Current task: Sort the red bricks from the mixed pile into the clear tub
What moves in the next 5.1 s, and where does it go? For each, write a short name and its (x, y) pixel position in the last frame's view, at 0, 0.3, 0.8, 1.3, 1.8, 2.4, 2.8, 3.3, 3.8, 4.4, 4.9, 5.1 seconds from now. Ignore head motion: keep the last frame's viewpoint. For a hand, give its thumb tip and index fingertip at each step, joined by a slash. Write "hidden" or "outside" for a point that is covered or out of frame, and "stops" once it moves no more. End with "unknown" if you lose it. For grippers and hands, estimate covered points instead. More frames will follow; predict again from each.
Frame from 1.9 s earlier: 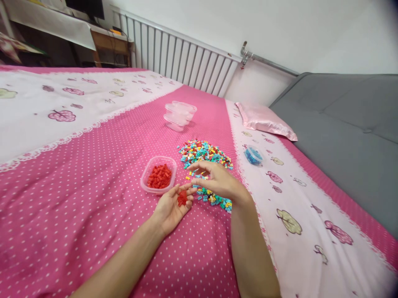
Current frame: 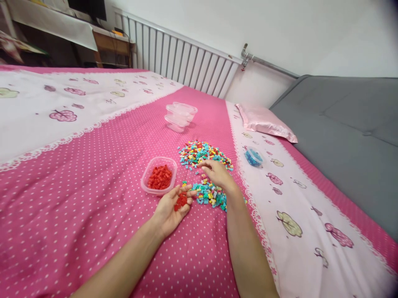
right hand: (202, 169)/(196, 168) (198, 170)/(190, 161) (202, 171)/(191, 159) (195, 172)/(188, 159) (195, 172)/(189, 160) (194, 172)/(182, 167) (200, 174)/(190, 178) (202, 169)/(198, 167) (188, 169)/(185, 169) (191, 170)/(189, 170) (202, 167)/(195, 164) (220, 161)/(214, 158)

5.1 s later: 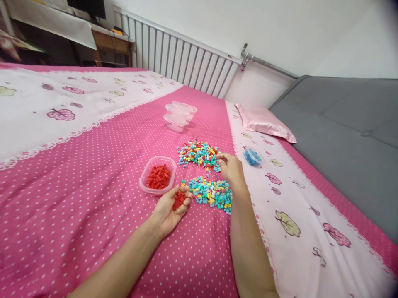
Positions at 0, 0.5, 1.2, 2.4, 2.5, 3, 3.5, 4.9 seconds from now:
right hand: (219, 161)/(213, 158) (211, 172)/(204, 164) (210, 169)/(203, 165) (204, 171)/(197, 166) (204, 170)/(197, 166) (203, 173)/(193, 170) (205, 173)/(196, 171) (206, 170)/(204, 169)

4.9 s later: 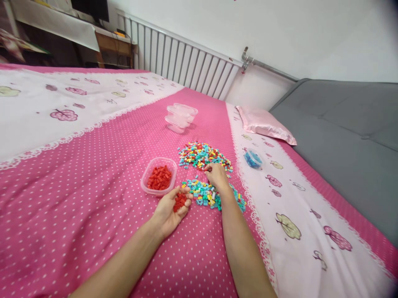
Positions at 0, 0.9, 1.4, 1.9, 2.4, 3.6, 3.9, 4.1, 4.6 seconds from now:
right hand: (207, 172)/(204, 170) (199, 174)/(197, 170) (198, 175)/(193, 171) (200, 176)/(196, 175) (203, 175)/(200, 173) (203, 171)/(193, 162) (205, 171)/(194, 160) (202, 173)/(189, 165) (209, 170)/(200, 166)

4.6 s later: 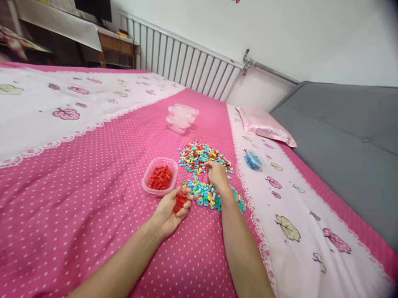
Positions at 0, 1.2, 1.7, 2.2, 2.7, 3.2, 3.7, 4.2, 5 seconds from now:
right hand: (210, 171)/(200, 167) (205, 172)/(195, 168) (203, 174)/(192, 171) (204, 172)/(193, 173) (204, 179)/(191, 179) (214, 169)/(207, 167) (206, 172)/(201, 169) (208, 166)/(205, 165) (207, 167)/(200, 162)

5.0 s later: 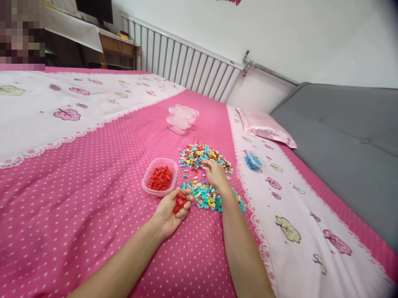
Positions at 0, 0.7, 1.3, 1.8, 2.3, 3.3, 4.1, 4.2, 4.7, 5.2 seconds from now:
right hand: (207, 168)/(200, 163) (204, 174)/(197, 166) (203, 173)/(195, 167) (200, 173)/(197, 170) (201, 168)/(198, 165) (202, 171)/(198, 167) (199, 174)/(197, 173) (199, 174)/(198, 173) (200, 170)/(194, 167) (195, 174)/(192, 168)

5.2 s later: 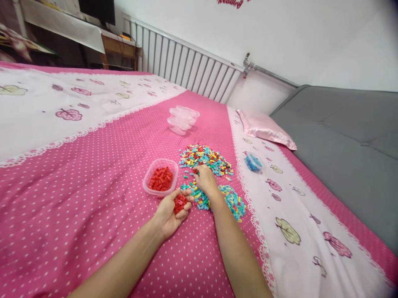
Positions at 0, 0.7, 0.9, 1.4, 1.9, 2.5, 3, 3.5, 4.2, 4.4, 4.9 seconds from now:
handful of red bricks: (180, 204) (180, 203) (180, 204) (182, 210) (147, 172) hidden hidden hidden hidden hidden hidden
left hand: (183, 191)/(189, 192) (183, 192)/(188, 191) (183, 191)/(189, 191) (187, 197)/(191, 199) (147, 163)/(154, 158) (148, 144)/(169, 150) (180, 235)/(190, 206) (170, 241)/(179, 217) (171, 241)/(179, 216) (171, 241)/(178, 216) (175, 235)/(183, 210)
right hand: (195, 174)/(192, 169) (202, 171)/(200, 169) (195, 181)/(191, 179) (206, 170)/(200, 166) (217, 173)/(209, 168) (219, 174)/(213, 171) (238, 166)/(233, 157) (246, 201)/(248, 195) (250, 251)/(260, 232) (249, 247)/(255, 226) (254, 231)/(253, 217)

